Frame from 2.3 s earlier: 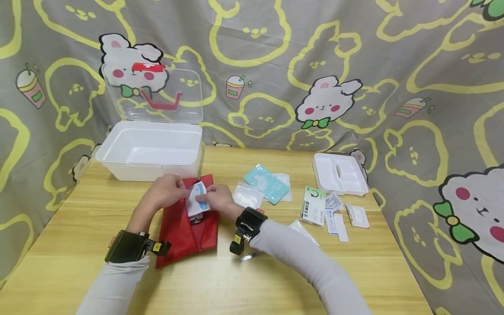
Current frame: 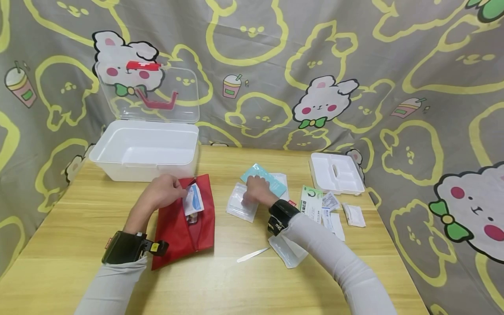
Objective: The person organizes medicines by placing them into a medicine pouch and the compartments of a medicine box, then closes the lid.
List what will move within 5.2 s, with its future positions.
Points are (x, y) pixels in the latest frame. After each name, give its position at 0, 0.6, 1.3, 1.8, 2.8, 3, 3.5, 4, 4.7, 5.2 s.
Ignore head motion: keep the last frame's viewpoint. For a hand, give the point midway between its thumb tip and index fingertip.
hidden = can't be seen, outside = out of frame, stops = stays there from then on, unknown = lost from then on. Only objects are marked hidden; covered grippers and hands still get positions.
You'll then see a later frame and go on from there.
white gauze packet: (242, 202) (241, 204) (231, 189) (206, 190) (190, 198) stops
right hand: (246, 197) (247, 197) (238, 182) (214, 185) (190, 199) (190, 197) (190, 197) (199, 192) (259, 168) (285, 175)

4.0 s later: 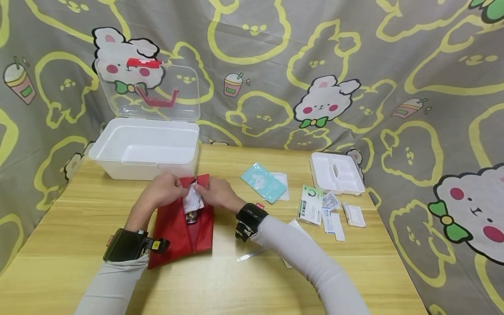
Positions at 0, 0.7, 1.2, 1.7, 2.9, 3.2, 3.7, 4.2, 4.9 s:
white gauze packet: (282, 185) (282, 185) (283, 186) (282, 186) (287, 179) (290, 174) (286, 167) (245, 182) (201, 213)
right hand: (200, 192) (260, 167) (286, 174) (282, 181) (293, 169) (298, 163) (294, 156) (253, 171) (207, 202)

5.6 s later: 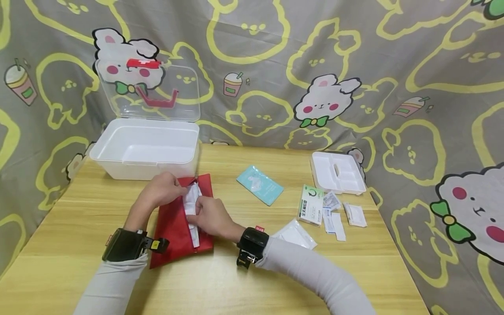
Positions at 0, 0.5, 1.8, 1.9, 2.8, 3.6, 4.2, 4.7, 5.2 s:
white gauze packet: (295, 236) (295, 236) (295, 236) (295, 236) (290, 243) (284, 235) (275, 214) (251, 196) (225, 198)
right hand: (191, 217) (189, 219) (245, 210) (253, 215) (283, 233) (283, 224) (277, 202) (256, 187) (233, 191)

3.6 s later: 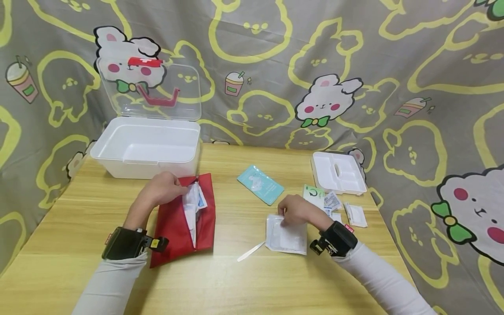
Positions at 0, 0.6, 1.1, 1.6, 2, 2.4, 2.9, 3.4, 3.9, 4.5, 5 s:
white gauze packet: (287, 234) (277, 213) (253, 196) (226, 197) (208, 207) (198, 215) (191, 213) stops
right hand: (284, 224) (278, 202) (257, 186) (234, 191) (216, 201) (201, 212) (191, 221) (191, 223) (208, 203) (259, 181) (262, 183)

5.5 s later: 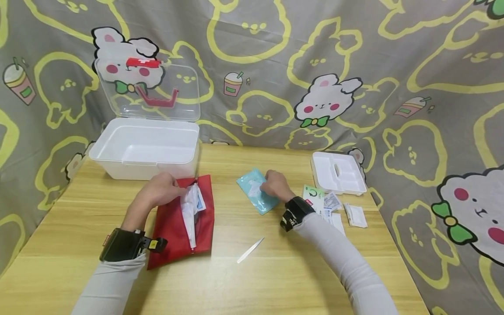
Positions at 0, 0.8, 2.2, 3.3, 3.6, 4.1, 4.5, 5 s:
teal packet: (257, 191) (253, 188) (199, 208) (195, 203) (195, 204) (189, 208) stops
right hand: (265, 186) (260, 182) (207, 200) (202, 195) (200, 199) (191, 204) (186, 207) (185, 208)

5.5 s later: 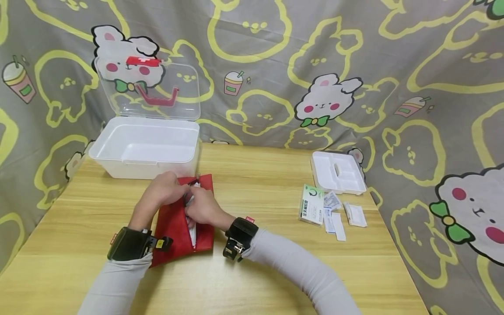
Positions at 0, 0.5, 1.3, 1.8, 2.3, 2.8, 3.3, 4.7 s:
red zippered pouch: (183, 222) (182, 222) (184, 222) (184, 223) (186, 223) (197, 220) (219, 218) (227, 213)
teal packet: (189, 203) (190, 208) (192, 217) (193, 220) (196, 219) (206, 213) (230, 204) hidden
left hand: (181, 193) (181, 195) (190, 205) (192, 205) (194, 205) (201, 204) (223, 199) (241, 202)
right hand: (186, 207) (185, 207) (205, 210) (202, 216) (202, 219) (221, 208) (240, 197) (245, 176)

